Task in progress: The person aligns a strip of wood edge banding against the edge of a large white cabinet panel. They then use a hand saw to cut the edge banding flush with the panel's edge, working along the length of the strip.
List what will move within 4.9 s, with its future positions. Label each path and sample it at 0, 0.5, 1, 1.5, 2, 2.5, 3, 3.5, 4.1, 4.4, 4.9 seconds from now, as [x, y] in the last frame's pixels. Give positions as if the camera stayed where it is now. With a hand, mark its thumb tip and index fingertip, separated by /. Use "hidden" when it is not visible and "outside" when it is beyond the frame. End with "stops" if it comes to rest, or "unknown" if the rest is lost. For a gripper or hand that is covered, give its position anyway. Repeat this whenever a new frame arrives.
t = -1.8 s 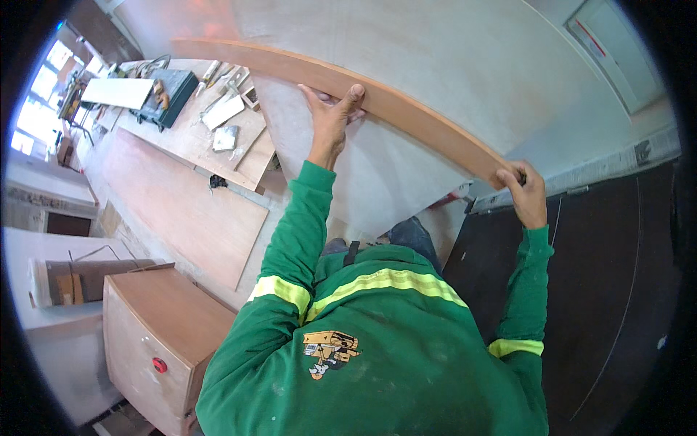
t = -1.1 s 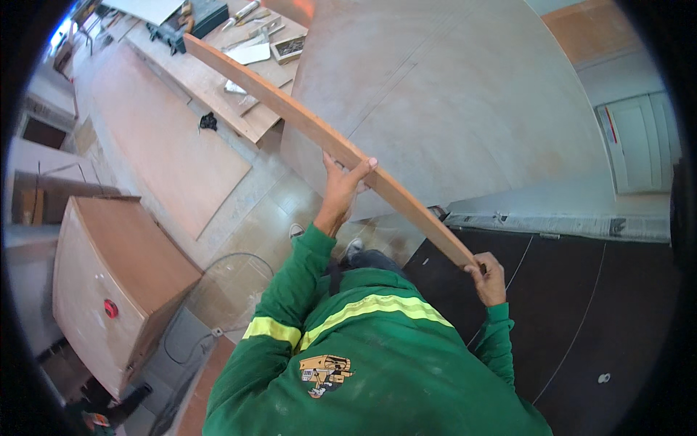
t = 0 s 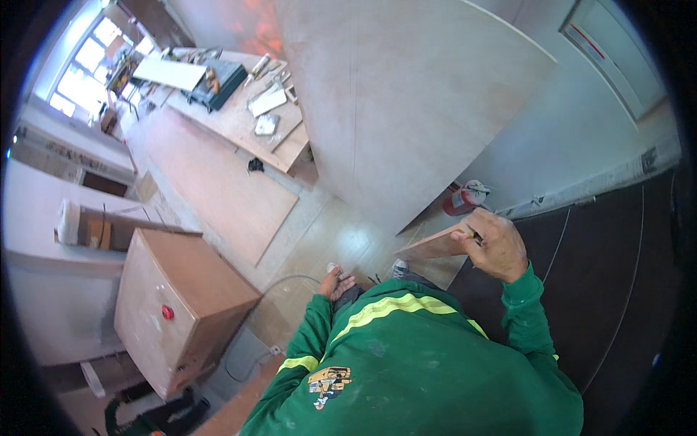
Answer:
long brown wooden strip: [433, 246] [454, 254] [462, 259] [451, 253] [440, 249] [432, 245] [423, 246] [413, 247] [344, 236] [303, 222] [220, 208]
black pen: [475, 234] [492, 251] [510, 252] [499, 245] [497, 233] [480, 232] [470, 235] [460, 238] [398, 208] [316, 205] [166, 190]
left hand: [339, 266]/[344, 268] [314, 292]/[316, 286] [315, 265]/[316, 258] [316, 282]/[317, 278] [320, 289]/[322, 289] [316, 288]/[320, 286] [316, 295]/[319, 291] [322, 292]/[331, 282] [351, 250]/[334, 208] [328, 233]/[324, 216] [260, 224]/[257, 218]
right hand: [460, 235]/[472, 231] [485, 249]/[491, 248] [503, 248]/[510, 250] [491, 238]/[500, 238] [487, 227]/[498, 227] [469, 225]/[480, 224] unknown

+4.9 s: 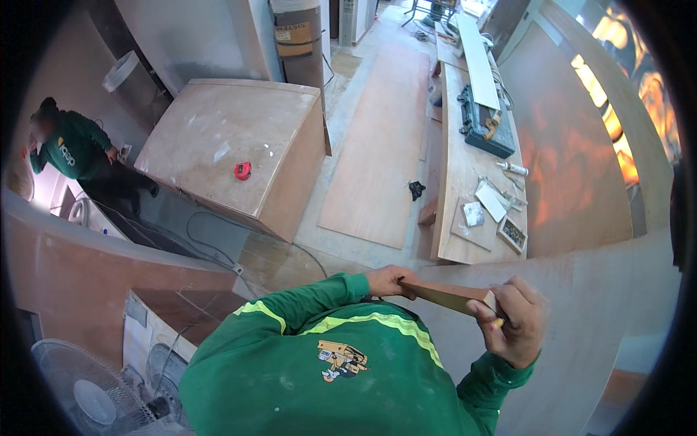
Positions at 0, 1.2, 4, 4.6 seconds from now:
long brown wooden strip: [441, 294] [381, 39] outside outside
black pen: [499, 320] [470, 167] outside outside
left hand: [411, 298]/[415, 290] [378, 63]/[368, 58] outside outside
right hand: [471, 307]/[493, 298] [474, 172]/[471, 169] outside outside

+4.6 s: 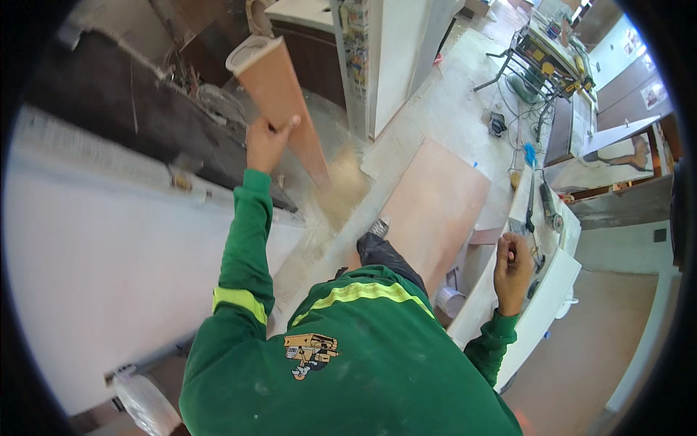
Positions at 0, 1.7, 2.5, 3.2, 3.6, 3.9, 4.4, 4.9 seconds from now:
long brown wooden strip: [288, 111] [666, 193] [617, 253] [600, 251] [607, 254] stops
black pen: [510, 255] [423, 304] [443, 203] [436, 162] [467, 198] [480, 216] [504, 252] [534, 253]
right hand: [504, 240]/[505, 239] [429, 296]/[422, 304] [453, 204]/[433, 206] [437, 165]/[437, 166] [455, 244]/[448, 244] [455, 275]/[450, 275] [506, 255]/[499, 254] [533, 261]/[530, 263]

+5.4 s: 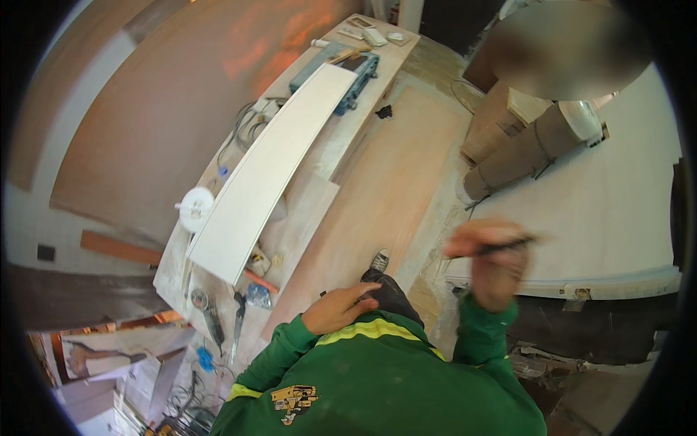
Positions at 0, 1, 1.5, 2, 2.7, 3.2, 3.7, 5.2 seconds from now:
hand saw with wooden handle: [348, 58] [348, 58] [348, 58] [348, 58] [348, 58] [348, 58] [348, 58] [379, 74]
long white panel: [270, 166] [270, 166] [270, 166] [270, 166] [270, 166] [270, 166] [270, 166] [272, 196]
left hand: [376, 305]/[380, 284] [478, 160]/[478, 153] [476, 84]/[478, 82] [464, 80]/[464, 79] [471, 68]/[467, 65] [423, 78]/[410, 76] [423, 217]/[422, 220] [302, 139]/[300, 143]

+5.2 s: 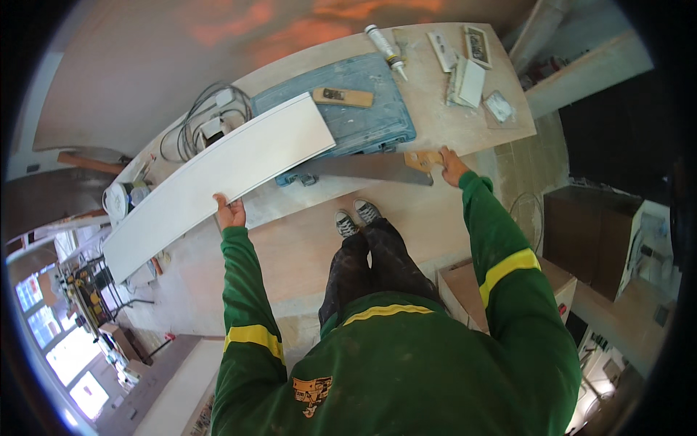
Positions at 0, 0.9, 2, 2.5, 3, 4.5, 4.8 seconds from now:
hand saw with wooden handle: [381, 167] [604, 262] [661, 201] [650, 171] [662, 150] [661, 120] [659, 125]
long white panel: [218, 178] [417, 144] stops
left hand: [214, 193]/[219, 188] [352, 230]/[354, 227] [612, 63]/[609, 49] unknown
right hand: [447, 171]/[440, 155] [566, 280]/[567, 278] [644, 227]/[643, 226] [642, 191]/[641, 190] [654, 173]/[652, 170] [662, 149]/[657, 141] [659, 156]/[655, 148]

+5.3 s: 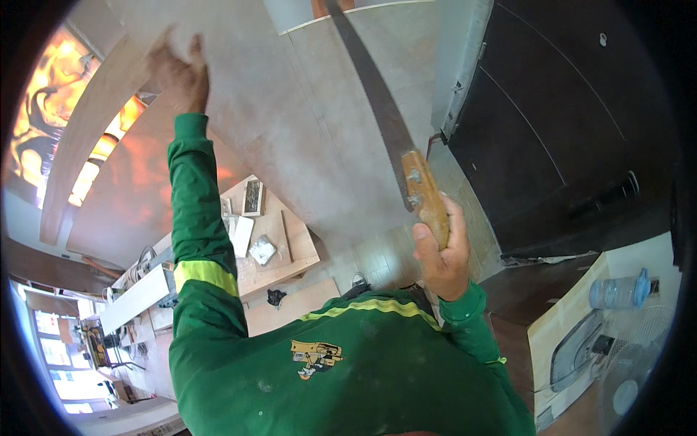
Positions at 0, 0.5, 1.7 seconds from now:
hand saw with wooden handle: [392, 131] [344, 149] [322, 143]
left hand: [199, 38]/[182, 34] [281, 31]/[279, 28] [279, 31]/[281, 23]
right hand: [420, 229]/[433, 198] [367, 238]/[385, 205] [341, 220]/[362, 181]

